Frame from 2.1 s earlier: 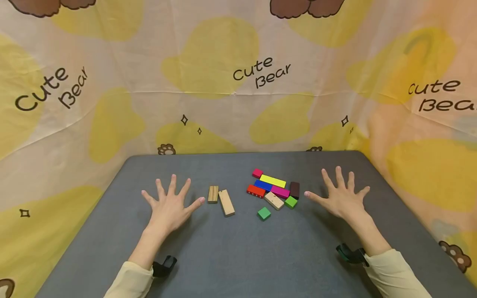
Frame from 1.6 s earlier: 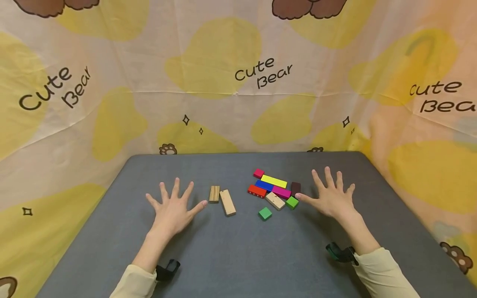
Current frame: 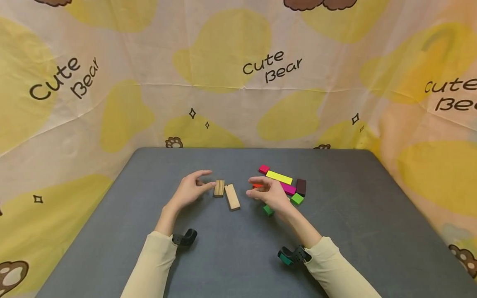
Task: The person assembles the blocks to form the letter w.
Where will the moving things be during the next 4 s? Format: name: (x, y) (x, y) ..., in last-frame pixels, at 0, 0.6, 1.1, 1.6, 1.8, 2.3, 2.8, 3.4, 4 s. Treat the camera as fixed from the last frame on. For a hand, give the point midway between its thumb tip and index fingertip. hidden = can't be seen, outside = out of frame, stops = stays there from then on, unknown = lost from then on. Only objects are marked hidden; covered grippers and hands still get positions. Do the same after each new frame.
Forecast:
right hand: (245, 187) (239, 187) (231, 190) (230, 191) (230, 193) (230, 196) stops

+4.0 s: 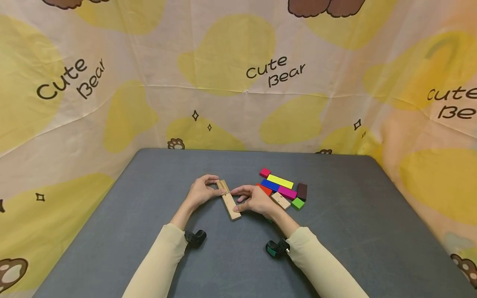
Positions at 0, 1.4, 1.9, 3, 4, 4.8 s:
left hand: (218, 184) (225, 191) (226, 198) stops
right hand: (229, 201) (229, 201) (229, 201) (269, 202) (271, 213) (270, 216)

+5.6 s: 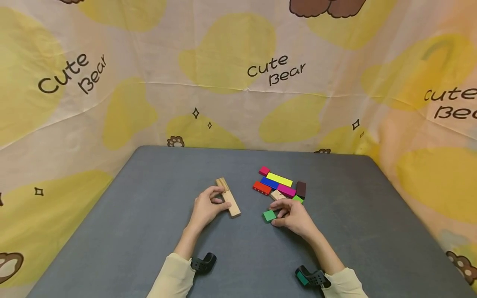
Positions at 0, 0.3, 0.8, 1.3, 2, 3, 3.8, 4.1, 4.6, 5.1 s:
green square block: (269, 216) (265, 217) (247, 219) stops
right hand: (268, 216) (264, 218) (247, 220) (245, 220) (243, 219) (244, 219) (259, 207) (277, 200) stops

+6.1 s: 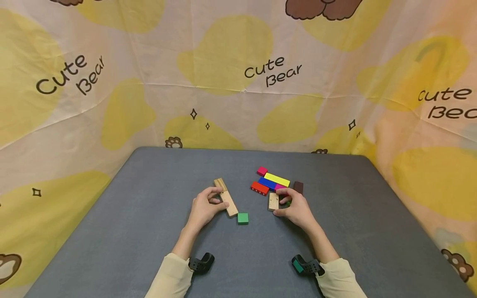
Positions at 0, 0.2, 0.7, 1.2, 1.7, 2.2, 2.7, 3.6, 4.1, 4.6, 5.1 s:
light wooden block with dark knots: (274, 202) (273, 202) (273, 202) (273, 202) (274, 202) (274, 201) (264, 203) (255, 205) stops

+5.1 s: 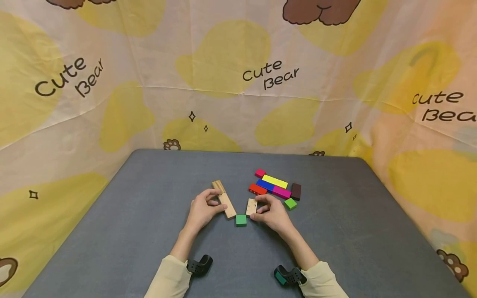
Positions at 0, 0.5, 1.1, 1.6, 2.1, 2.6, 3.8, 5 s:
right hand: (250, 208) (251, 207) (257, 203) (262, 192) (258, 185) (257, 188) stops

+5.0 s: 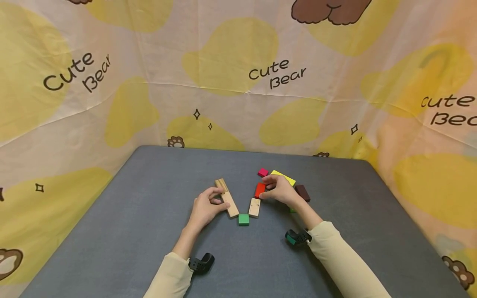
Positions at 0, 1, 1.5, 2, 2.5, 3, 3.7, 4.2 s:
right hand: (258, 189) (258, 189) (258, 190) (257, 190) (257, 191) (257, 190) (257, 187) (268, 173)

